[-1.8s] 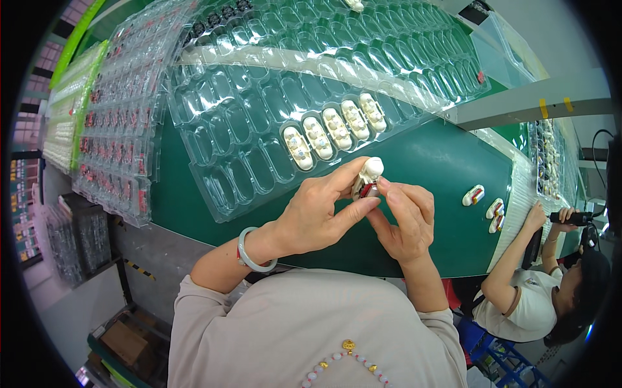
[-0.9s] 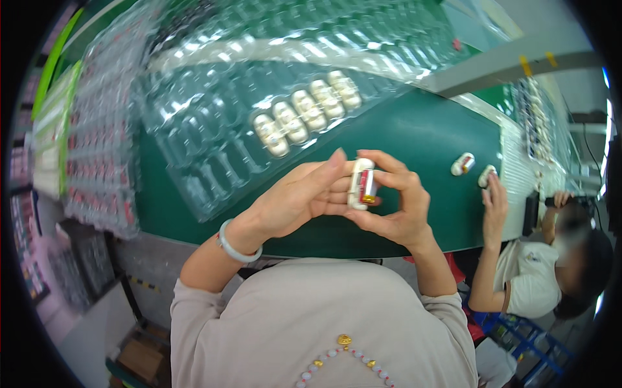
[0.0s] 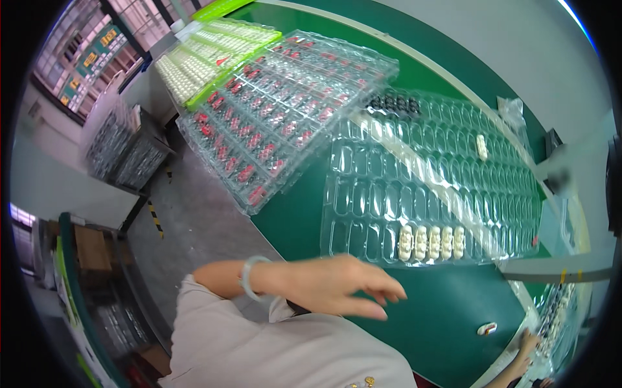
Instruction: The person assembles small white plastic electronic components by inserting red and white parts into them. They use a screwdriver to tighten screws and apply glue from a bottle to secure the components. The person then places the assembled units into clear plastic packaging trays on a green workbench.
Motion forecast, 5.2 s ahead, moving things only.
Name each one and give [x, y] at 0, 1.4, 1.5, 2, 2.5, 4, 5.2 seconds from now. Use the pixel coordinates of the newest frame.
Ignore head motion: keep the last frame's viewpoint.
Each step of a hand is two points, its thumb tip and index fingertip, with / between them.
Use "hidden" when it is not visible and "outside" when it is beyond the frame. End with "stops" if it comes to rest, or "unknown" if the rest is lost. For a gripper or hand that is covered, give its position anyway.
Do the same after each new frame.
white plastic housing: [459, 242] [459, 242] [459, 242] [459, 242] [460, 241] [443, 299] [444, 300]
red circuit board with battery: hidden [384, 285] [390, 295] [419, 316] [459, 302] [455, 305] [449, 307]
left hand: [377, 317]/[400, 296] [378, 280]/[384, 282] [383, 295]/[390, 296] [414, 313]/[413, 305] [456, 232]/[458, 228] [444, 299]/[451, 284] [443, 309]/[455, 286]
right hand: [525, 335]/[533, 338] [384, 301]/[403, 282] [378, 308]/[400, 293] [412, 327]/[431, 314] [447, 313]/[468, 300] [441, 318]/[461, 299] [435, 316]/[452, 304]

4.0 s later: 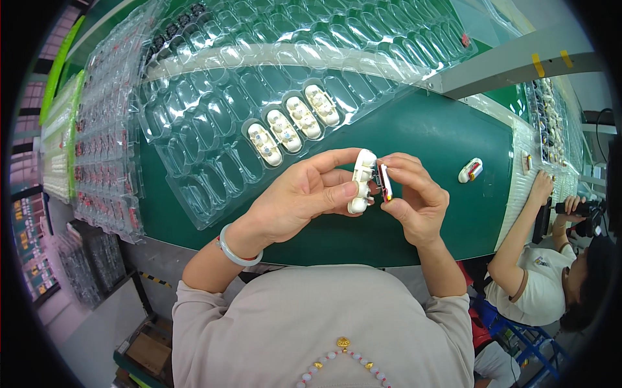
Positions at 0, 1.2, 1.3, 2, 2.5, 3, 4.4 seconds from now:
white plastic housing: [362, 181] [362, 182] [360, 183] [361, 192] [491, 171] [516, 176] hidden
red circuit board with battery: [384, 182] [374, 188] [371, 189] [360, 200] [496, 174] [517, 177] hidden
white plastic housing: [322, 105] [322, 105] [322, 105] [322, 105] [322, 105] [322, 105] [313, 91]
left hand: [355, 188]/[363, 154] [362, 201]/[369, 155] [363, 203]/[370, 154] [367, 213]/[375, 181] [380, 239]/[389, 200] [315, 98]/[317, 85] [304, 77]/[303, 66]
right hand: [376, 208]/[386, 171] [370, 206]/[377, 184] [367, 207]/[374, 187] [364, 210]/[370, 199] [476, 179]/[498, 170] [506, 169]/[521, 170] [109, 14]/outside

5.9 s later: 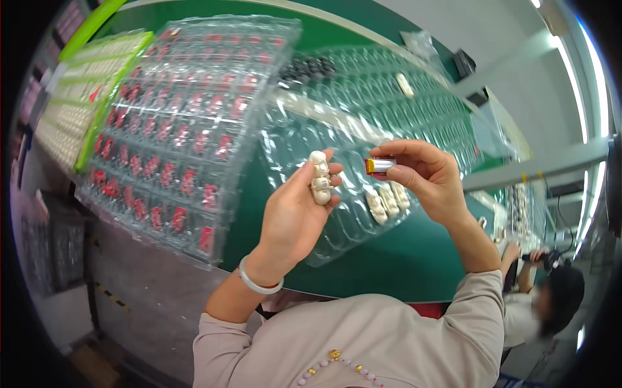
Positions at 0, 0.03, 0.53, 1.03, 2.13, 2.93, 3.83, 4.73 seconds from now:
white plastic housing: [320, 178] [329, 183] [411, 231] [420, 234] [421, 240] [423, 239] [465, 241] hidden
red circuit board with battery: [381, 166] [389, 174] [426, 234] [431, 235] [429, 241] [426, 247] [468, 242] hidden
white plastic housing: [376, 207] [376, 207] [376, 207] [376, 207] [376, 207] [376, 207] [372, 206] [303, 227]
left hand: [307, 163]/[331, 154] [315, 167]/[339, 159] [412, 216]/[422, 213] [430, 223]/[429, 221] [429, 228]/[426, 226] [438, 253]/[437, 223] [364, 202]/[367, 195] [298, 247]/[305, 217]
right hand: [391, 173]/[380, 149] [399, 182]/[390, 156] [428, 248]/[435, 221] [443, 238]/[435, 228] [428, 259]/[437, 229] [419, 265]/[435, 242] [458, 247]/[475, 236] [150, 85]/[142, 82]

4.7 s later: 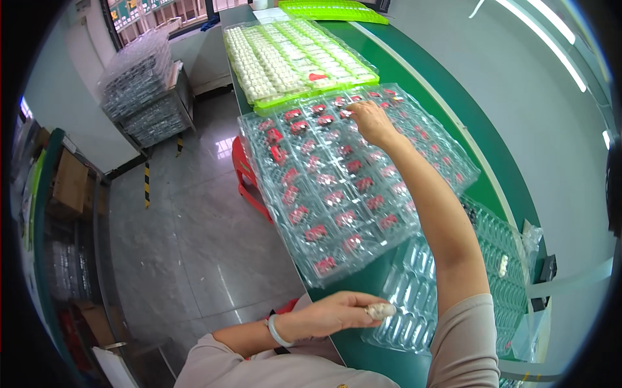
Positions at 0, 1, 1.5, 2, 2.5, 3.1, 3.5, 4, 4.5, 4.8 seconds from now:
white plastic housing: [380, 310] [402, 330] [441, 368] [443, 375] [449, 378] [448, 376] [446, 375] [444, 382] outside outside
red circuit board with battery: hidden [422, 349] [446, 377] [448, 385] [446, 383] [448, 381] [442, 381] outside outside outside
left hand: [371, 320]/[388, 305] [404, 341]/[414, 328] [438, 378]/[447, 366] [440, 387]/[449, 367] [456, 362]/[450, 374] [454, 361]/[450, 374] [447, 385]/[445, 375] outside/[442, 375] outside/[440, 386] [438, 342]/[448, 333]
right hand: [354, 118]/[349, 109] [422, 357]/[423, 343] [441, 382]/[453, 376] outside/[458, 385] outside/[451, 380] outside/[451, 378] [429, 387]/[447, 379] outside outside outside

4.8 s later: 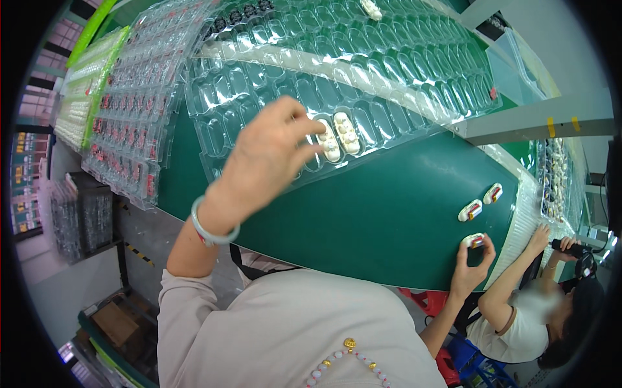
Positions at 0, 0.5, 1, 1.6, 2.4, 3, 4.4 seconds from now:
white plastic housing: [328, 141] [328, 141] [340, 141] [237, 156] [221, 164] [375, 229] [387, 227]
red circuit board with battery: hidden hidden hidden [163, 10] [280, 144] [421, 224] [402, 231]
left hand: [320, 153]/[321, 134] [323, 132]/[319, 132] [331, 125]/[334, 111] [226, 148]/[246, 150] [208, 150]/[230, 132] [370, 198]/[389, 206] [383, 201]/[398, 206]
right hand: [466, 246]/[485, 238] [506, 240]/[525, 232] outside [159, 18]/[166, 10] [285, 149]/[290, 116] [410, 235]/[416, 206] [394, 246]/[411, 222]

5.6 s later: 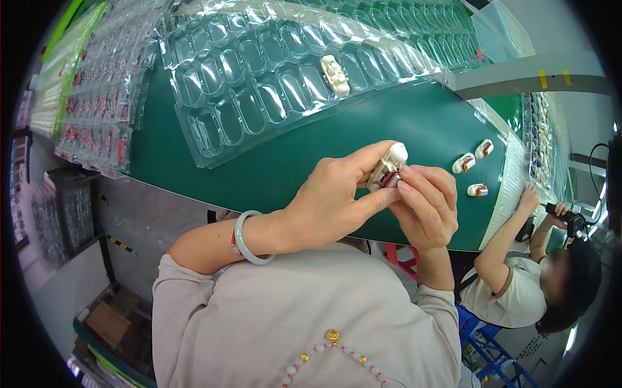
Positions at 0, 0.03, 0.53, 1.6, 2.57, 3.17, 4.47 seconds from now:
white plastic housing: [388, 166] [388, 167] [386, 175] hidden hidden hidden [470, 159]
red circuit board with battery: [391, 179] [390, 181] [391, 182] hidden hidden hidden [476, 162]
white plastic housing: [335, 76] [335, 76] [335, 76] [235, 110] [227, 133] [220, 123] [291, 178]
red circuit board with battery: hidden hidden hidden hidden hidden outside [338, 143]
left hand: [392, 196]/[398, 147] [391, 196]/[397, 147] [398, 199]/[397, 162] [213, 112]/[216, 106] [203, 125]/[224, 107] [197, 117]/[219, 99] [278, 180]/[304, 138]
right hand: [386, 193]/[400, 183] [385, 194]/[399, 185] [377, 198]/[397, 176] [129, 10]/outside outside outside [344, 152]/[343, 118]

